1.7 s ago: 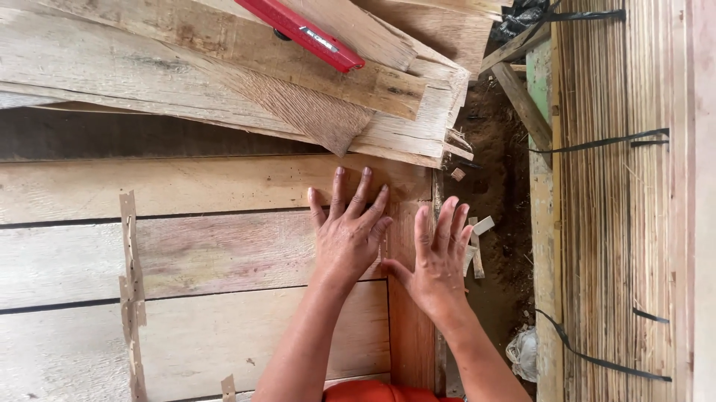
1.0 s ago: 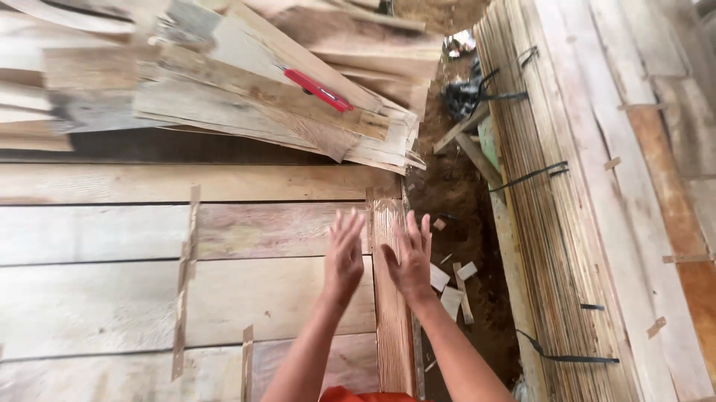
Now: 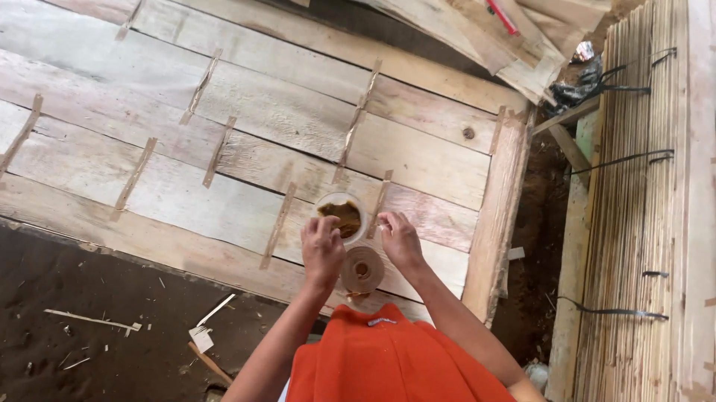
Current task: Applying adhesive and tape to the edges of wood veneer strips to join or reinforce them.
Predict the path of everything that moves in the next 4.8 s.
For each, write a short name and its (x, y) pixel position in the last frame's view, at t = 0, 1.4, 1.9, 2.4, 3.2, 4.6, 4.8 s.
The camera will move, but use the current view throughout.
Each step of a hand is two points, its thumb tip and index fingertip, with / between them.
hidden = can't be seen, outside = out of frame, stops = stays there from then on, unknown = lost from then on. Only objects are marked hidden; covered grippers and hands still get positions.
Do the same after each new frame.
roll of brown paper tape: (361, 269) (425, 182) (390, 172) (374, 152) (344, 121) (373, 164) (362, 163)
long strip of perforated paper tape: hidden hidden (417, 218) (444, 215) (411, 202) (463, 254) (447, 248)
left hand: (335, 233)/(338, 223) (416, 189)/(419, 167) (358, 160)/(384, 160) (366, 150)/(373, 142) (324, 120)/(338, 104) (351, 161)/(366, 150) (335, 159)/(354, 155)
right hand: (386, 229)/(379, 217) (426, 215)/(443, 213) (425, 236)/(427, 234) (472, 238)/(479, 230) (475, 253)/(480, 241) (383, 199)/(381, 207) (363, 198)/(368, 203)

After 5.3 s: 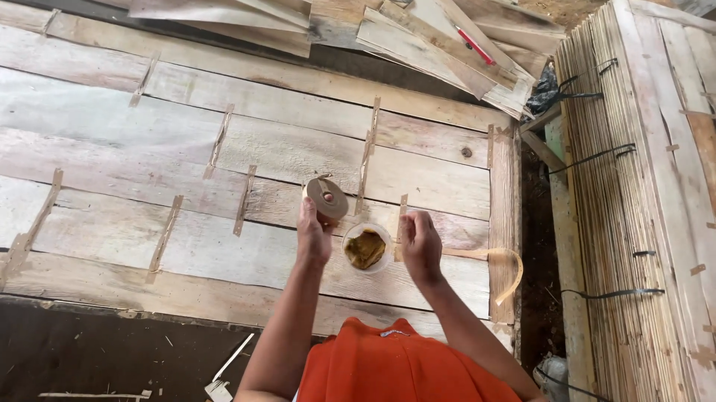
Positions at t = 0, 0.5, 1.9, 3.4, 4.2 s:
roll of brown paper tape: (326, 199) (325, 214) stops
plastic tub with brown sponge: (366, 248) (411, 225) (448, 224) stops
long strip of perforated paper tape: (475, 254) (470, 250) (453, 240) (462, 262) (447, 221)
left hand: (305, 200)/(312, 194) (310, 206)/(303, 203) (439, 248)/(439, 259) (486, 194)/(492, 202) (445, 229)/(443, 242)
right hand: (403, 218)/(408, 222) (430, 243)/(439, 235) (523, 203)/(519, 199) (459, 225)/(453, 219) (491, 212)/(492, 218)

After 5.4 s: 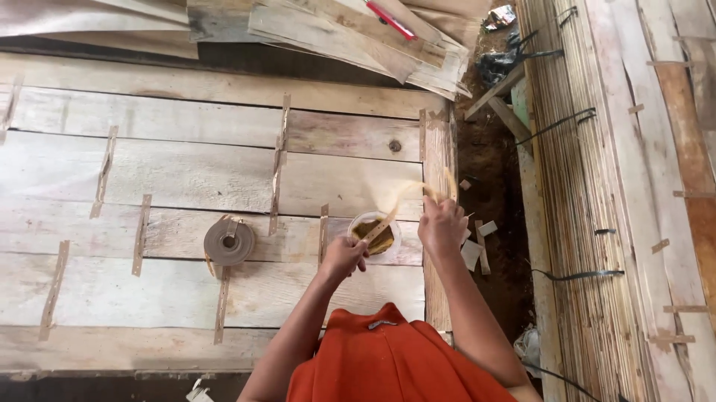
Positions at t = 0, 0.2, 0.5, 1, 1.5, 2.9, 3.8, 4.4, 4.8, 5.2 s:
long strip of perforated paper tape: (386, 220) (380, 221) (391, 215) (393, 209) (420, 215) (442, 232) (429, 211) (486, 218) (454, 197) (421, 227)
left hand: (366, 245)/(368, 257) (363, 241)/(365, 255) (366, 242)/(363, 265) (349, 240)/(359, 240) (416, 266)/(426, 257) (436, 198)/(445, 199) (427, 147)/(425, 145) (516, 166)/(521, 160) (457, 157)/(455, 155) (419, 162)/(417, 159)
right hand: (426, 217)/(425, 200) (407, 224)/(402, 199) (371, 272)/(361, 235) (389, 258)/(373, 219) (434, 209)/(421, 210) (446, 222)/(441, 224) (430, 240)/(428, 244) (470, 201)/(476, 177) (455, 201)/(446, 209) (426, 194)/(421, 202)

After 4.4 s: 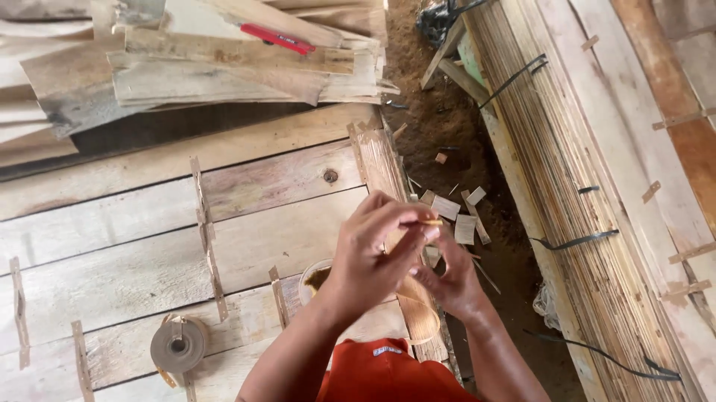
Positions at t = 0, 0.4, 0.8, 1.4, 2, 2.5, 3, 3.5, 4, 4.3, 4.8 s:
plastic tub with brown sponge: (318, 284) (318, 284) (318, 284) (318, 284) (318, 284) (291, 258) (287, 248) stops
long strip of perforated paper tape: (420, 293) (400, 232) (383, 259) (382, 253) (376, 219) (382, 249) (384, 248) (385, 256) (378, 242) (377, 241) (380, 252)
left hand: (431, 231)/(434, 225) (390, 186)/(388, 181) (364, 182)/(362, 179) (365, 182)/(358, 178) (394, 264)/(395, 250) (367, 212)/(365, 190) (371, 195)/(371, 175) (372, 193)/(370, 176) (375, 194)/(371, 175) (377, 202)/(368, 173) (378, 202)/(367, 176)
right hand: (403, 260)/(407, 222) (401, 239)/(395, 248) (377, 223)/(374, 232) (375, 221)/(372, 231) (373, 228)/(372, 237) (377, 226)/(375, 236) (378, 224)/(375, 234) (377, 229)/(376, 237) (375, 230)/(374, 240) (377, 240)/(374, 248) (381, 251)/(378, 256)

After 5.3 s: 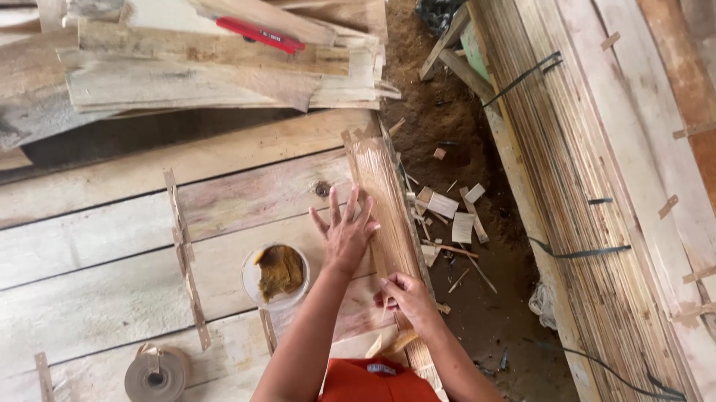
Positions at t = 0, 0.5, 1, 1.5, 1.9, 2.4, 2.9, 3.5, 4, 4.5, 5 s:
long strip of perforated paper tape: (381, 285) (385, 292) (387, 297) (390, 303) (393, 311) (394, 317) (394, 323) (400, 335) (402, 341) (404, 346) (405, 356)
left hand: (377, 223)/(369, 195) (385, 241)/(372, 205) (386, 259)/(376, 219) (390, 265)/(377, 230) (390, 271)/(381, 241) (393, 284)/(381, 245) (396, 295)/(386, 255) (396, 298)/(386, 261) (395, 295)/(390, 261) (404, 316)/(391, 272) (404, 323)/(395, 284)
right hand: (380, 284)/(379, 291) (385, 294)/(387, 297) (389, 302)/(391, 306) (391, 313)/(394, 317) (393, 323)/(395, 325) (396, 328)/(395, 329) (395, 343)/(397, 343) (402, 370)/(407, 358) (399, 374)/(408, 359) (404, 370)/(408, 364) (407, 385)/(410, 375)

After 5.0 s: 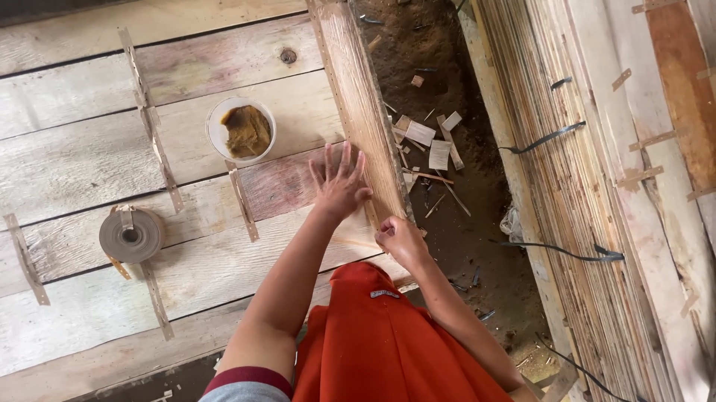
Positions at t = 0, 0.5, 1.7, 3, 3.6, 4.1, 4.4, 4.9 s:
long strip of perforated paper tape: (374, 218) (377, 224) (387, 249) (382, 240) (380, 239) (382, 245) (381, 247) (383, 251)
left hand: (373, 191)/(363, 155) (378, 204)/(369, 166) (374, 203)/(370, 169) (376, 204)/(368, 170) (379, 210)/(368, 170) (382, 225)/(375, 187) (382, 226)/(380, 202) (385, 235)/(382, 208)
right hand: (374, 238)/(378, 234) (385, 243)/(383, 249) (397, 301)/(400, 287) (388, 266)/(395, 248) (385, 256)/(384, 259) (382, 259)/(381, 263) stops

